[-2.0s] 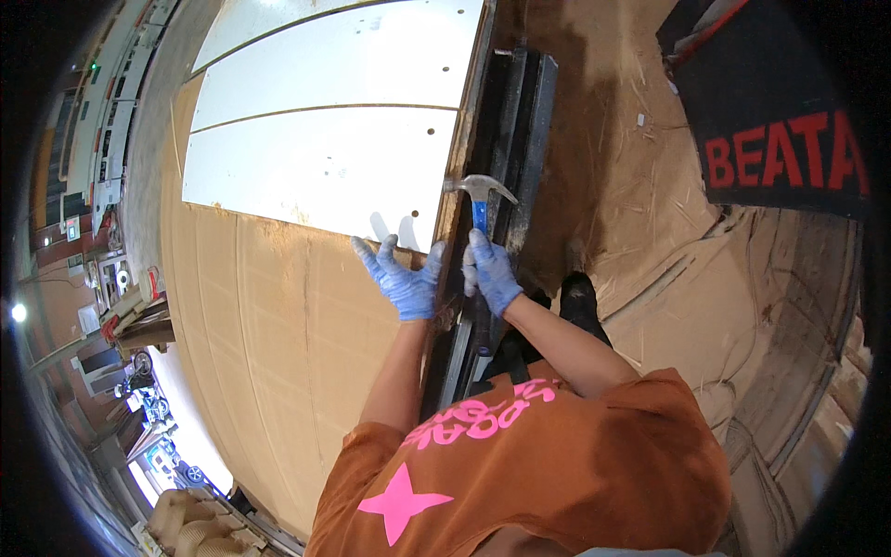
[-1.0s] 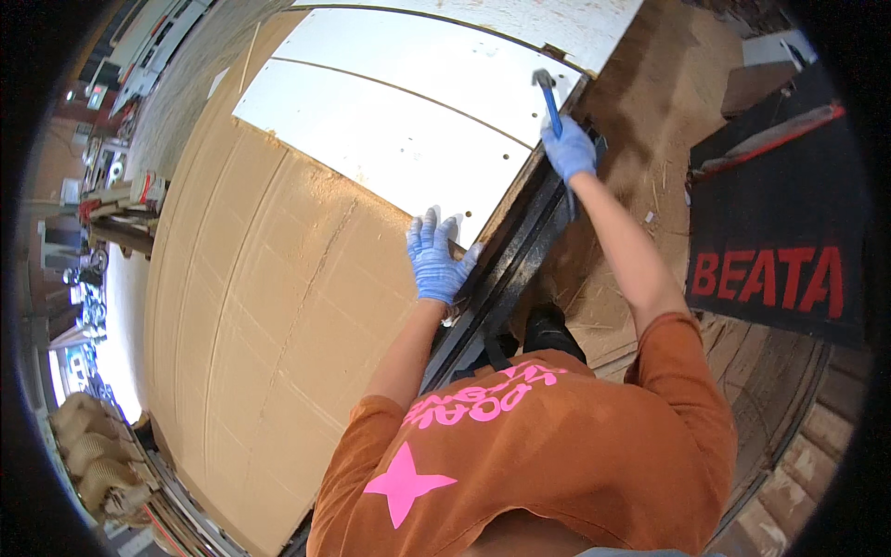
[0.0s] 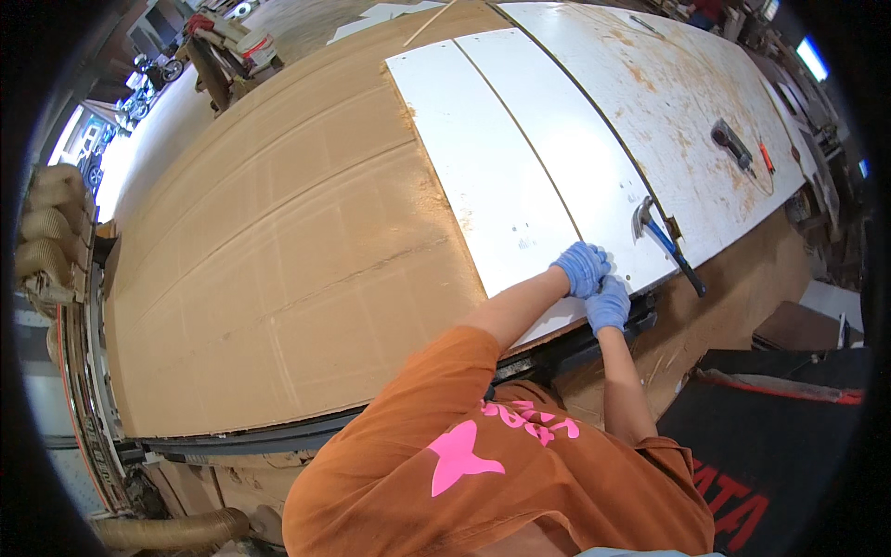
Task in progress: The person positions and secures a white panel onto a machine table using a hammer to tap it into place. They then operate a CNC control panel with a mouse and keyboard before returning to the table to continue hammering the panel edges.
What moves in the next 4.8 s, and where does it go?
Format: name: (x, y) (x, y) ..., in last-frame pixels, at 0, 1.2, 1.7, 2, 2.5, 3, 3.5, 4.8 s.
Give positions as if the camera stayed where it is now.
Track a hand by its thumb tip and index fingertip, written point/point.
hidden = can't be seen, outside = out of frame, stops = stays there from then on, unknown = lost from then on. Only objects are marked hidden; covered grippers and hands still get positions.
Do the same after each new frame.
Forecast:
claw hammer with blue handle: (665, 241) (665, 241) (665, 241) (665, 241) (665, 241) (665, 241) hidden (651, 224)
white panel with drilled holes: (487, 174) (497, 186) (497, 185) (501, 195) (502, 183) (489, 182) (488, 181) (507, 224)
left hand: (597, 286)/(599, 271) (523, 356)/(494, 355) (513, 349)/(484, 351) (515, 342)/(487, 343) (507, 327)/(481, 329) (518, 332)/(494, 331) (510, 330)/(478, 336) (516, 344)/(475, 301)
right hand: (589, 293)/(600, 282) (513, 349)/(506, 343) (499, 349)/(491, 346) (472, 281)/(472, 279) (492, 317)/(485, 302) (478, 320)/(474, 314) (490, 315)/(481, 314) (652, 233)/(657, 218)

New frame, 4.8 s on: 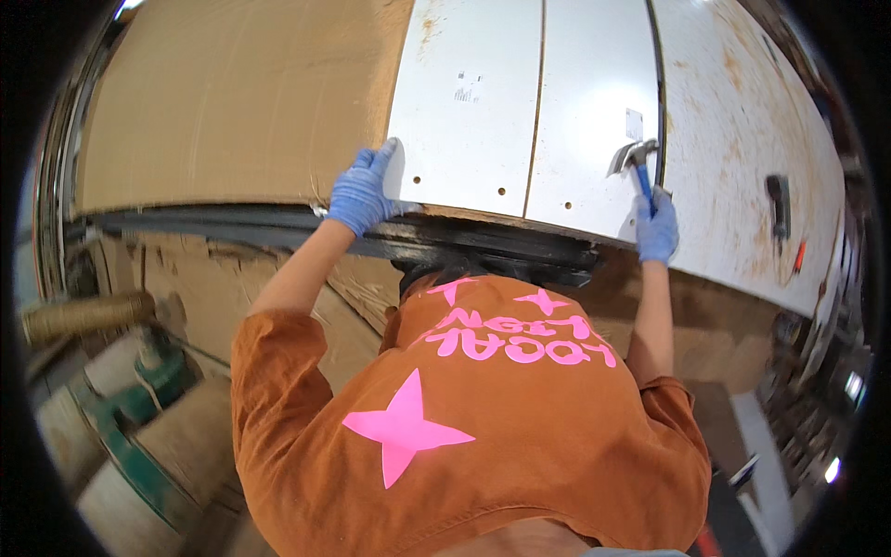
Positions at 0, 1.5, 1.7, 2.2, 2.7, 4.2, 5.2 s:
claw hammer with blue handle: (645, 185) (409, 234) (419, 256) (418, 252) (408, 241) (433, 263) (413, 224)
left hand: (412, 207)/(391, 138) (403, 153)/(413, 121) (402, 152)/(412, 120) (402, 151)/(413, 120) stops
right hand: (641, 197)/(657, 188) (412, 233)/(392, 219) (416, 238)/(399, 221) (418, 254)/(399, 233) (417, 243)/(393, 231) (438, 262)/(414, 247) (423, 216)/(396, 213)

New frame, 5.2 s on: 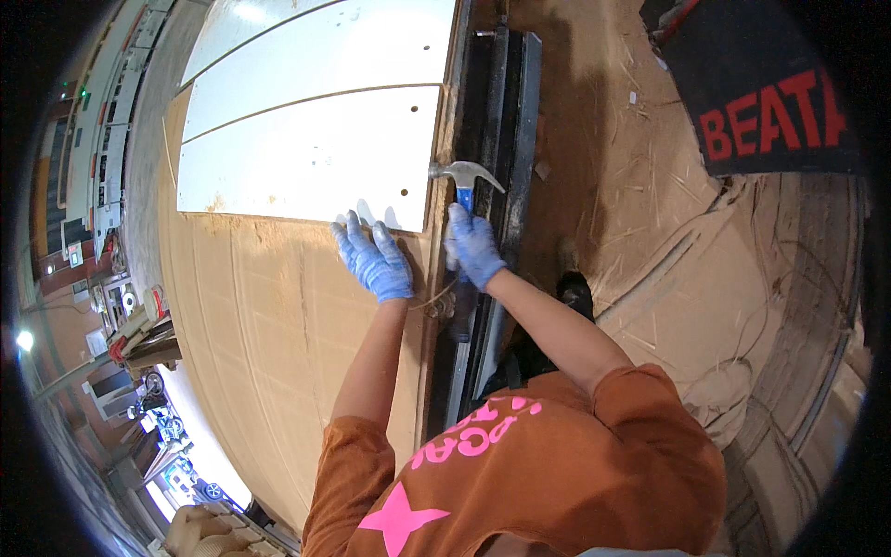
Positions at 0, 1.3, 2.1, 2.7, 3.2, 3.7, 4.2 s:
claw hammer with blue handle: (464, 216) (416, 19) outside stops
white panel with drilled holes: (303, 157) (280, 166) (277, 165) (276, 173) (289, 171) (281, 168) (276, 169)
left hand: (378, 224)/(349, 215) (420, 131)/(399, 111) (424, 95)/(413, 86) (428, 95)/(420, 84) (444, 88)/(430, 76) (423, 98)/(418, 83) (430, 89)/(417, 81)
right hand: (451, 203)/(451, 234) (406, 35)/(408, 14) (436, 99)/(440, 88) (434, 112)/(436, 94) (449, 113)/(441, 95) (456, 111)/(444, 85) (440, 102)/(441, 86)

